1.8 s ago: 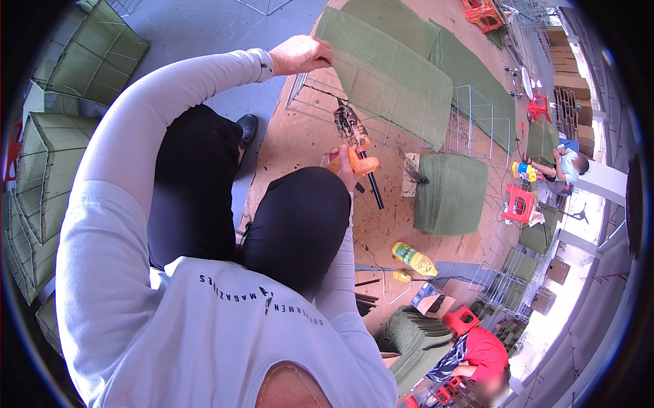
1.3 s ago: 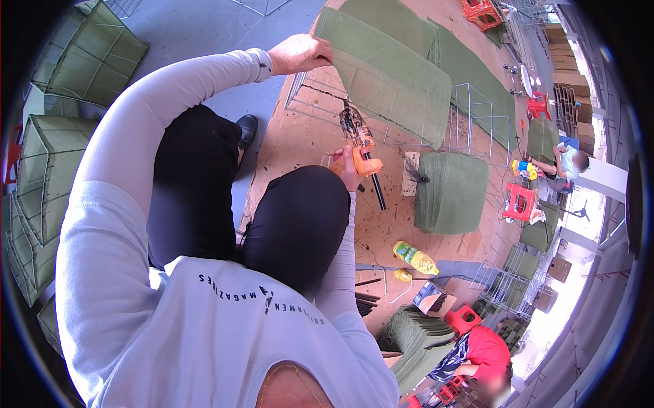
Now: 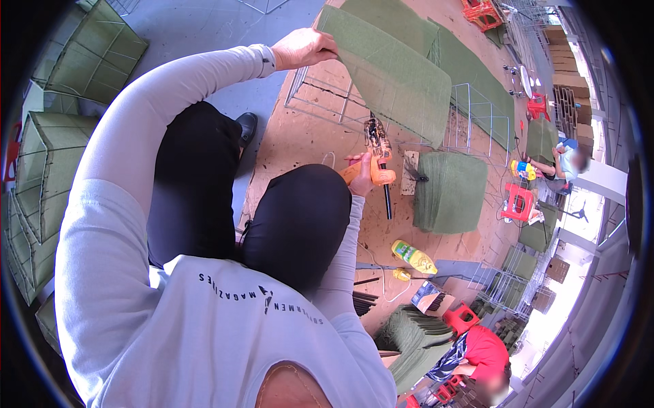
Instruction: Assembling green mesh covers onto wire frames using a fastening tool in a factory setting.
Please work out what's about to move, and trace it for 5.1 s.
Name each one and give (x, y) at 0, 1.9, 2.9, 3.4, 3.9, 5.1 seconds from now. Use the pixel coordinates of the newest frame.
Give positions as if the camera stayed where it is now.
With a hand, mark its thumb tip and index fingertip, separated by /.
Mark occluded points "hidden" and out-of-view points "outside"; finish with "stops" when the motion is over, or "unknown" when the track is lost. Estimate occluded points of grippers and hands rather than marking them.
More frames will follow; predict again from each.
orange hot glue gun: (378, 155) (363, 146) (371, 179) (368, 167) (359, 150) (346, 141)
right hand: (369, 154)/(366, 152) (352, 148)/(351, 148) (374, 189)/(356, 177) (370, 177)/(356, 165) (365, 161)/(349, 151) (353, 153)/(329, 143)

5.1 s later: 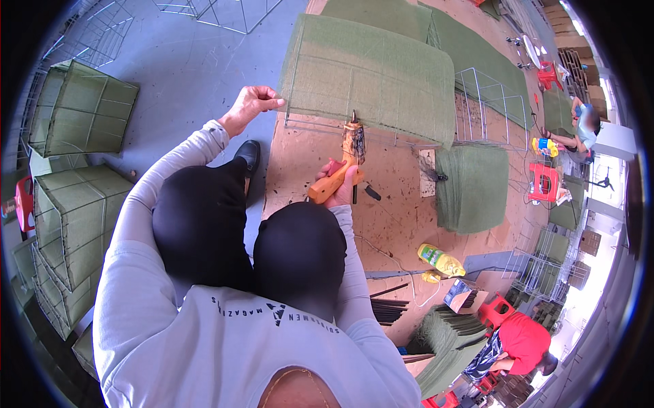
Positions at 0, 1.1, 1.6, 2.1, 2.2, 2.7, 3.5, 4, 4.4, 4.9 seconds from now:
orange hot glue gun: (349, 156) (361, 161) (329, 152) (323, 151) (324, 151) (361, 160) (368, 161) (322, 149) (319, 149) (310, 147)
right hand: (358, 168)/(332, 160) (368, 169)/(343, 162) (337, 157)/(320, 160) (331, 156)/(315, 161) (332, 156)/(315, 161) (367, 168)/(342, 162) (372, 168)/(351, 163) (330, 155)/(315, 158) (327, 153)/(311, 159) (318, 150)/(305, 156)

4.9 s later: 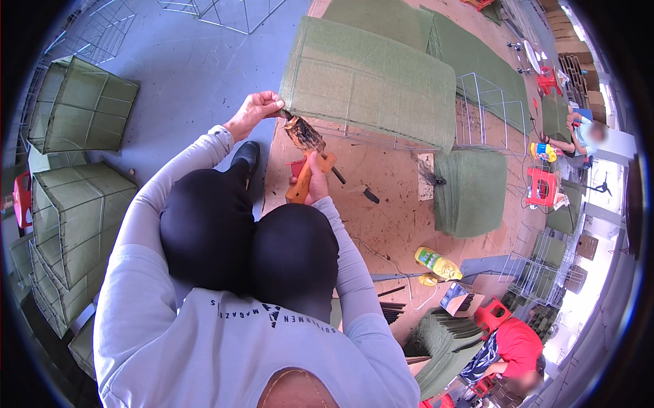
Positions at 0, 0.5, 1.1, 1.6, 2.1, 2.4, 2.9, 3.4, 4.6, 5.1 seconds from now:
orange hot glue gun: (311, 150) (318, 152) (353, 160) (348, 159) (353, 165) (355, 165) (330, 156) (333, 149) (337, 145) (339, 148)
left hand: (283, 103)/(280, 106) (283, 103)/(281, 105) (281, 102)/(281, 105) (282, 103)/(281, 105) (285, 101)/(282, 103) (289, 107)/(281, 112) (289, 100)/(298, 78) (297, 97)/(302, 94) stops
right hand: (318, 153)/(305, 159) (321, 156)/(309, 160) (360, 166)/(341, 164) (356, 167)/(337, 165) (351, 179)/(338, 170) (348, 179)/(339, 170) (319, 182)/(322, 173) (322, 173)/(332, 167) stops

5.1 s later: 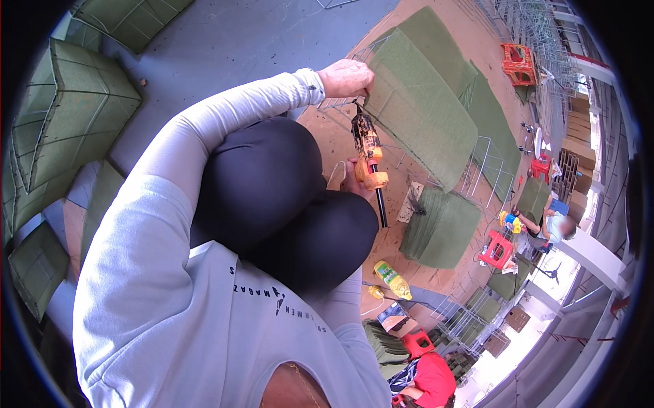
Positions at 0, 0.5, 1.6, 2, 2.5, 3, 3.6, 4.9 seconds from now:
orange hot glue gun: (368, 150) (369, 150) (373, 170) (376, 163) (367, 157) (364, 155) (348, 144) (354, 149)
left hand: (362, 94)/(363, 90) (362, 94)/(364, 90) (345, 94)/(354, 81) (339, 96)/(340, 89) (350, 94)/(342, 95) (353, 90)/(346, 92) (345, 91)/(342, 92) (344, 89)/(340, 90)
right hand: (347, 165)/(352, 163) (348, 164)/(353, 162) (350, 184)/(353, 176) (377, 176)/(360, 164) (367, 169)/(351, 158) (362, 168)/(347, 157) (349, 154)/(333, 147) (359, 159)/(343, 155)

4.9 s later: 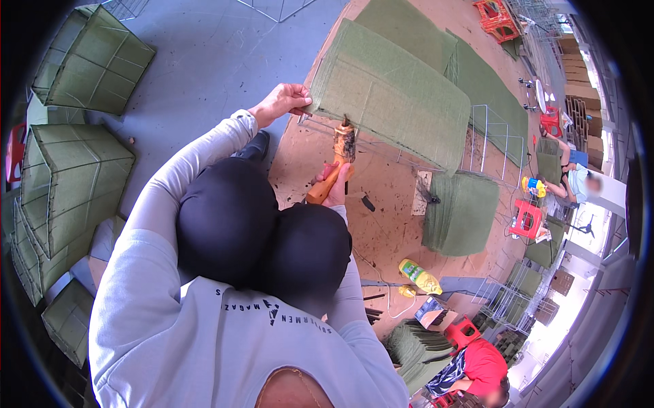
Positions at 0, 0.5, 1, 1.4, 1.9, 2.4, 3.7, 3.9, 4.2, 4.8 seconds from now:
orange hot glue gun: (341, 156) (328, 150) (338, 156) (350, 161) (336, 154) (334, 152) (344, 159) (361, 166) (343, 159) (355, 165)
right hand: (349, 165)/(332, 165) (337, 157)/(320, 158) (347, 164)/(330, 163) (358, 170)/(337, 166) (343, 163)/(327, 162) (341, 159)/(326, 161) (348, 166)/(333, 164) (366, 174)/(349, 170) (352, 167)/(335, 165) (361, 170)/(346, 166)

